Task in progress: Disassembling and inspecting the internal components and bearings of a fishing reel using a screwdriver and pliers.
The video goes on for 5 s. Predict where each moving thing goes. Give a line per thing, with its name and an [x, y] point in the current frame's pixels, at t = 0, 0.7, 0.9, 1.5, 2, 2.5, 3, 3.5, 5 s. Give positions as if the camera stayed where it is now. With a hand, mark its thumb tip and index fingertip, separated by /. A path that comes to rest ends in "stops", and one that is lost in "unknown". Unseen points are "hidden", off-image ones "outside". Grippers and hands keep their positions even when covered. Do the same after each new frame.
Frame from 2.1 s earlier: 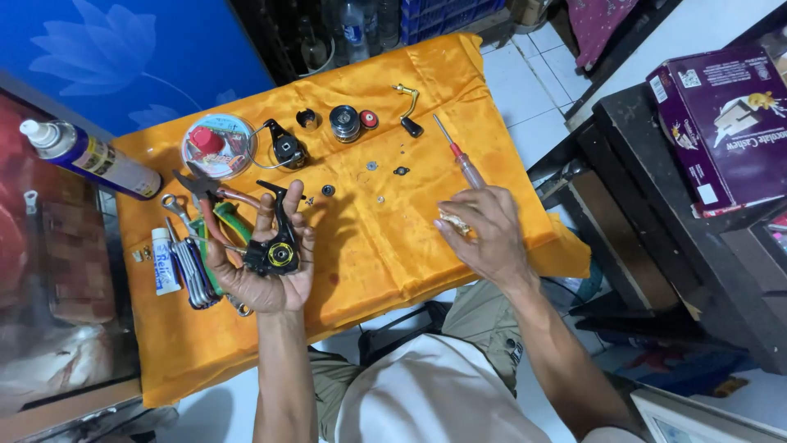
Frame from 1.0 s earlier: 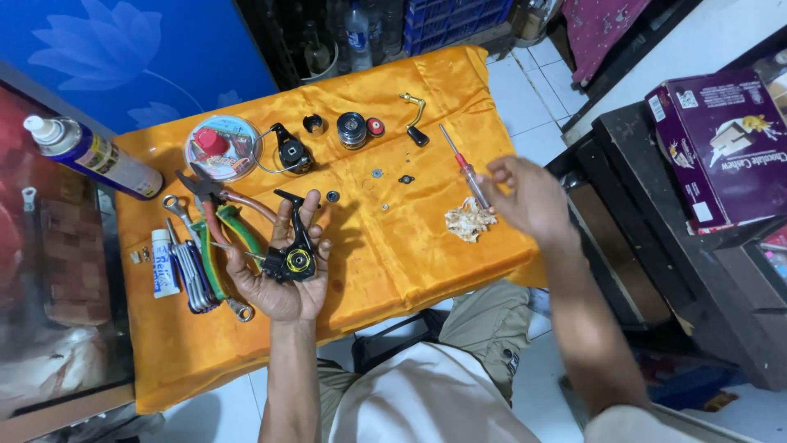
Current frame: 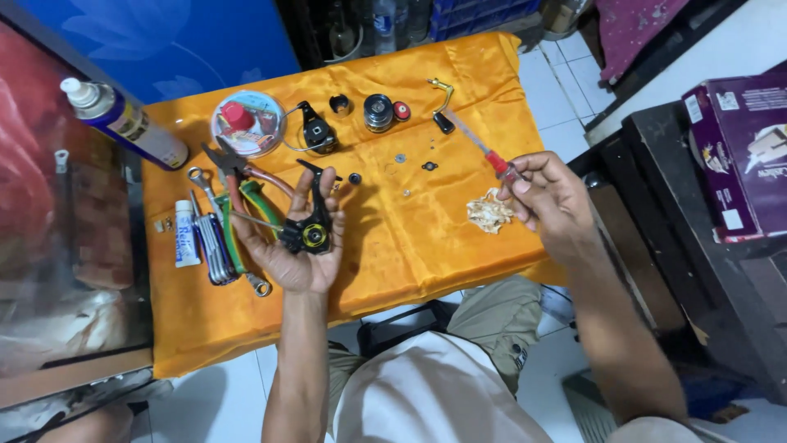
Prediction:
black and gold fishing reel body: [312, 231] [329, 235] [329, 238] [332, 243] [337, 244] [337, 232] [339, 243] stops
red-handled screwdriver: [494, 160] [414, 250] [402, 257] [388, 266] [387, 249] [392, 247] [395, 250] [396, 255] [399, 245]
left hand: [233, 222]/[309, 172] [256, 216]/[334, 177] [257, 218]/[332, 186] [257, 224]/[327, 203] [266, 218]/[344, 193] [290, 216]/[340, 186] [308, 231]/[338, 192] [317, 240]/[344, 197] [310, 231]/[345, 193]
right hand: [518, 182]/[511, 165] [437, 265]/[424, 250] [424, 269]/[415, 255] [416, 280]/[404, 266] [417, 262]/[405, 244] [423, 261]/[414, 240] [424, 265]/[417, 240] [427, 271]/[415, 251] [423, 244]/[419, 224]

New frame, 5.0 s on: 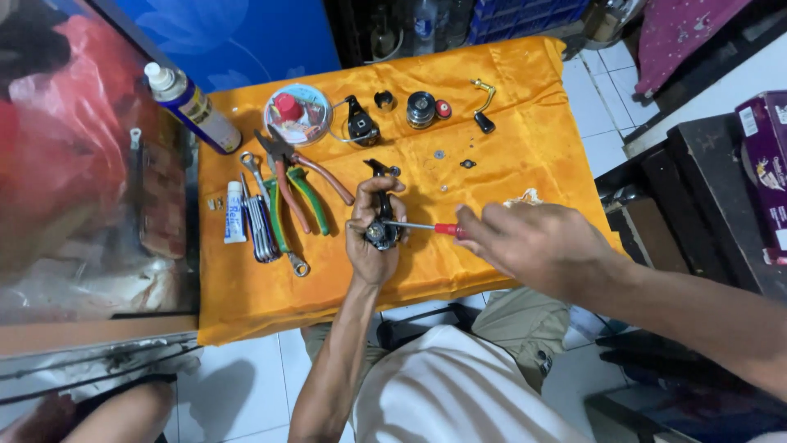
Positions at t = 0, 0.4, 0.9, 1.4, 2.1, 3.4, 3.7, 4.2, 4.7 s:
black and gold fishing reel body: [382, 226] [373, 233] [366, 247] [367, 250] [367, 253] [366, 251] [365, 250] [354, 250] [367, 256]
red-handled screwdriver: [446, 229] [438, 230] [434, 244] [432, 246] [429, 248] [432, 246] [436, 246] [442, 237] [444, 238]
left hand: [356, 214]/[389, 182] [360, 224]/[379, 188] [357, 240]/[375, 204] [359, 244]/[374, 211] [361, 246]/[376, 211] [358, 244]/[374, 208] [356, 242]/[372, 206] [335, 240]/[358, 201] [340, 246]/[370, 213]
right hand: [468, 230]/[465, 211] [448, 240]/[457, 222] [447, 257]/[453, 246] [443, 256]/[456, 248] [447, 251]/[465, 255] [443, 263]/[453, 230] [451, 261]/[459, 241] [457, 254]/[462, 235] [459, 248]/[467, 236]

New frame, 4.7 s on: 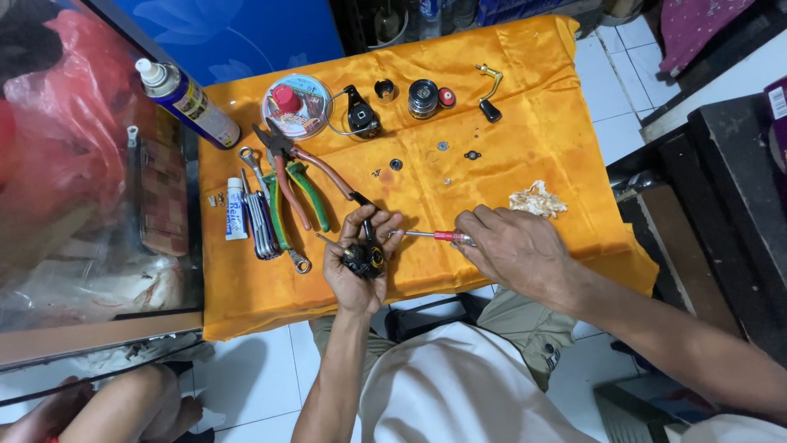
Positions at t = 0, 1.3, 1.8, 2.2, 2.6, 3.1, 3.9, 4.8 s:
black and gold fishing reel body: [365, 253] [358, 257] [356, 232] [354, 238] [360, 240] [362, 245] [371, 246] [375, 246]
red-handled screwdriver: [444, 235] [449, 225] [434, 243] [428, 238] stops
left hand: [338, 243]/[369, 209] [335, 249]/[362, 212] [329, 220]/[348, 175] [327, 227]/[344, 178] [331, 230]/[351, 180] [340, 241]/[365, 185] [345, 240]/[391, 205] [352, 236]/[394, 191]
right hand: [460, 245]/[467, 232] [469, 235]/[473, 220] [452, 256]/[449, 238] [448, 254]/[440, 238] [441, 254]/[433, 235] [444, 255]/[440, 240] [456, 241]/[434, 214] [432, 241]/[456, 231]

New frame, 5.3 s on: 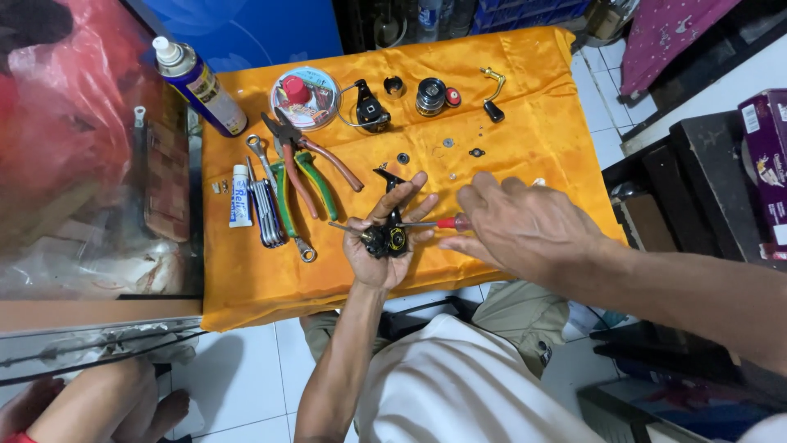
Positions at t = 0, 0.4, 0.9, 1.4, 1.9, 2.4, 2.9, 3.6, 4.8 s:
black and gold fishing reel body: [389, 235] [386, 235] [380, 235] [376, 236] [362, 244] [360, 254] [342, 250] [359, 232] [365, 232]
red-handled screwdriver: [446, 223] [448, 220] [444, 223] [441, 223] [451, 218] [445, 225] [453, 220] [413, 243] [430, 247]
left hand: [364, 225]/[409, 182] [363, 227]/[411, 184] [356, 229]/[405, 185] [354, 229]/[403, 187] [341, 238]/[384, 194] [343, 245]/[383, 207] [313, 240]/[351, 197] [333, 222]/[359, 177] [348, 216]/[389, 184]
right hand: [444, 233]/[483, 210] [450, 231]/[484, 213] [458, 234]/[480, 212] [453, 236]/[477, 215] [462, 228]/[477, 205] [452, 235]/[468, 209] [465, 231]/[482, 212] [434, 254]/[442, 237] [442, 248]/[482, 258]

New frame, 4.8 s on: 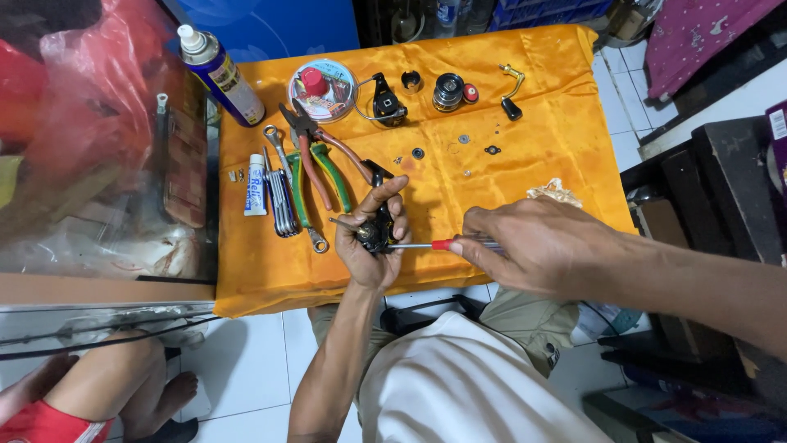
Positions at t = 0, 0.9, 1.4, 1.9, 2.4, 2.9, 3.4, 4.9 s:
black and gold fishing reel body: [376, 228] [383, 222] [383, 223] [383, 222] [379, 222] [377, 221] [376, 221] [371, 251]
red-handled screwdriver: [441, 245] [442, 235] [448, 232] [450, 231] [446, 228] [446, 227] [446, 226] [454, 228]
left hand: [360, 212]/[402, 181] [361, 206]/[408, 173] [366, 210]/[408, 172] [367, 211]/[409, 172] [364, 209]/[403, 173] [362, 209]/[401, 171] [359, 208]/[399, 172] [362, 238]/[397, 212]
right hand: [453, 247]/[494, 257] [468, 239]/[458, 221] [469, 240]/[470, 223] [460, 248]/[475, 215] [455, 237]/[483, 222] [460, 244]/[478, 216] [457, 243]/[476, 214] [467, 240]/[473, 216]

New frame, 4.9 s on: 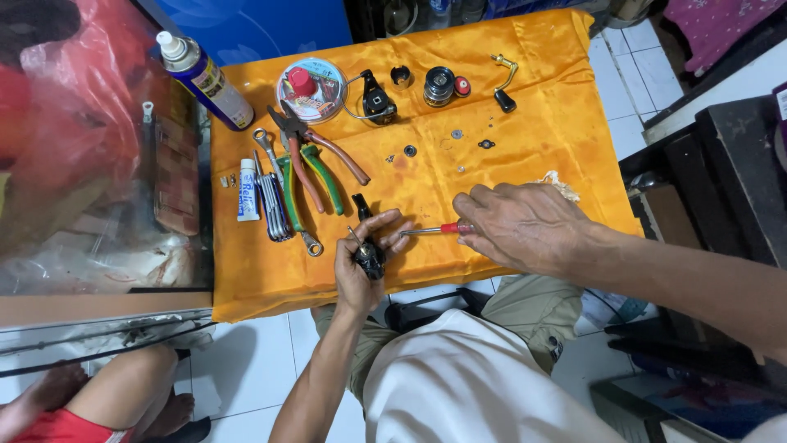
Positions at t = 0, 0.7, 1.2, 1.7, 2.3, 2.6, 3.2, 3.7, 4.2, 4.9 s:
black and gold fishing reel body: [368, 252] [353, 250] [380, 222] [405, 221] [393, 213] [389, 201] [373, 192] [374, 191] [377, 195] [382, 196]
red-handled screwdriver: [450, 228] [469, 209] [462, 218] [439, 210] [437, 216] [433, 222] [442, 253] [441, 254] [441, 263] [437, 269]
left hand: [359, 239]/[393, 212] [335, 236]/[373, 204] [346, 206]/[381, 162] [376, 204]/[406, 155] [353, 191]/[382, 187] [363, 183]/[378, 186] [351, 172]/[361, 176] [341, 167]/[360, 176] [337, 161]/[362, 180] [351, 162]/[372, 177]
right hand: [464, 240]/[470, 214] [484, 226]/[494, 206] [455, 249]/[455, 234] [417, 243]/[425, 236] [414, 246]/[417, 230] [426, 249]/[420, 230] [459, 266]/[439, 245] [458, 267]/[438, 246] [460, 271]/[434, 262] [454, 275]/[434, 269]

